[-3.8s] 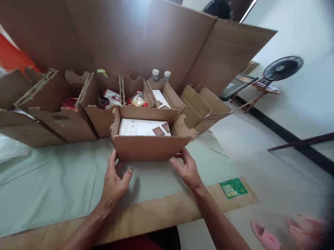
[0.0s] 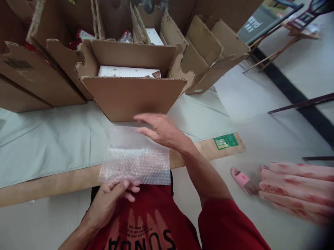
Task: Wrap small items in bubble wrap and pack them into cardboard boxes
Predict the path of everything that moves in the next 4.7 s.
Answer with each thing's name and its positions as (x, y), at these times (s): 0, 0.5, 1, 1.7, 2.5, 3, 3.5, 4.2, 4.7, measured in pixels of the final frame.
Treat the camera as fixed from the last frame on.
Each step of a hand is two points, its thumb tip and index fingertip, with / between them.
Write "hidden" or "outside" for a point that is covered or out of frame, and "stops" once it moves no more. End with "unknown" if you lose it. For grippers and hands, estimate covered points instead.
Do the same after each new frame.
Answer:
wide bubble wrap sheet: (136, 158) (139, 150) (140, 153) (138, 156) (135, 153) (135, 148) (135, 151) (138, 145) (138, 144)
left hand: (129, 177)/(134, 182) (114, 159)/(116, 150) (120, 151)/(123, 140) (113, 122)/(97, 101) (131, 151)/(134, 134) (135, 167)/(142, 153) (119, 186)/(129, 168) (114, 148)/(112, 150) (114, 144)/(107, 144)
right hand: (141, 126)/(136, 122) (169, 140)/(166, 132) (157, 133)/(155, 124) (166, 120)/(169, 106) (140, 148)/(136, 134) (157, 175)/(151, 162) (166, 174)/(159, 167) (162, 139)/(161, 141) (159, 138)/(160, 137)

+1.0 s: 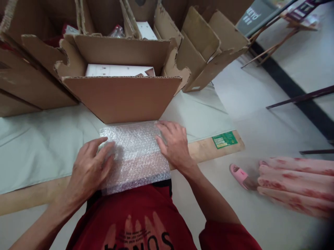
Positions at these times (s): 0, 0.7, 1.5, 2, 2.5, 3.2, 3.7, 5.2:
wide bubble wrap sheet: (135, 156) (133, 159) (130, 157) (129, 150) (130, 154) (132, 148) (132, 146) (97, 152)
left hand: (113, 155)/(117, 143) (104, 125)/(87, 103) (126, 154)/(128, 137) (130, 171)/(137, 155) (115, 191)/(124, 172) (107, 152)/(106, 154) (107, 147)/(101, 148) (97, 177)/(100, 170)
right hand: (153, 134)/(150, 125) (161, 120)/(164, 105) (135, 150)/(131, 136) (154, 178)/(147, 165) (163, 176)/(155, 169) (158, 140)/(158, 143) (155, 139)/(156, 137) (119, 185)/(112, 151)

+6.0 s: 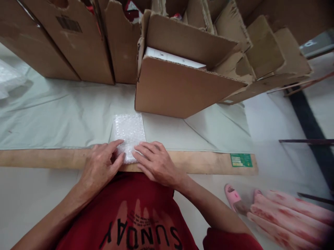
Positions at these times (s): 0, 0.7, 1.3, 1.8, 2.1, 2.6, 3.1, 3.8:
wide bubble wrap sheet: (129, 138) (127, 131) (130, 139) (149, 156) (151, 153) (232, 140) (251, 63) (225, 75)
left hand: (123, 152)/(124, 142) (121, 134)/(122, 129) (127, 147)/(126, 136) (144, 158)/(145, 149) (145, 157)/(141, 142) (155, 145)/(157, 128) (157, 125)/(153, 124) (156, 131)/(154, 128)
right hand: (140, 163)/(133, 157) (137, 147)/(131, 141) (137, 143)/(131, 137) (143, 173)/(140, 135) (155, 153)/(154, 142) (252, 143)/(238, 123) (264, 56)/(265, 54) (223, 76)/(222, 82)

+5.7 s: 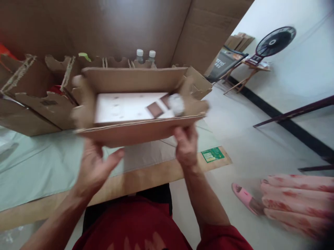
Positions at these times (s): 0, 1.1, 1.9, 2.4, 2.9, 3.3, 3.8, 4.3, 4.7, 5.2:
open cardboard box holding a white carton: (140, 111) (181, 130) (188, 115) (177, 94) (172, 87) stops
open cardboard box holding a white carton: (144, 64) (144, 64) (144, 64) (144, 64) (144, 64) (159, 95) (188, 139) (118, 117) (111, 114) (116, 114)
right hand: (171, 121)/(171, 105) (196, 162)/(205, 141) (179, 134)/(213, 127) (164, 115)/(181, 104) (162, 110)/(165, 96) (161, 112)/(159, 111) (205, 168)/(210, 151) (147, 137)/(149, 119) (126, 120)/(141, 109) (124, 121)/(125, 102)

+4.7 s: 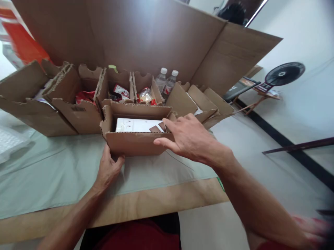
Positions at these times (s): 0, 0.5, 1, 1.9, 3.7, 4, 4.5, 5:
long bubble wrap strip: hidden outside outside outside (140, 178) (142, 177) (128, 178) (104, 190)
left hand: (125, 153)/(118, 142) (124, 151)/(115, 136) (74, 156)/(68, 142) outside unknown
right hand: (154, 139)/(166, 128) (150, 139)/(153, 119) (139, 169)/(136, 160) (135, 172)/(130, 171) (162, 171)/(165, 158) (182, 164)/(181, 155) (166, 189)/(162, 175) outside/(101, 227)

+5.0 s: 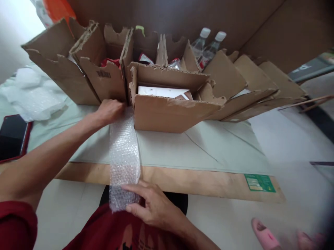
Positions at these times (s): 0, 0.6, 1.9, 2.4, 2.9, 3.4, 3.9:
long bubble wrap strip: (124, 160) (121, 158) (119, 144) (120, 146) (120, 148) (122, 144) (125, 163)
left hand: (121, 110)/(123, 111) (89, 197)/(108, 173) (109, 166)/(113, 158) (110, 167)/(112, 158) (111, 162)/(112, 152) (105, 151)/(102, 143) (125, 162)/(121, 155)
right hand: (126, 210)/(121, 188) (134, 192)/(121, 187) (129, 163)/(124, 156) (125, 163)/(121, 160) (126, 160)/(122, 153) (128, 153)/(124, 147) (131, 170)/(137, 145)

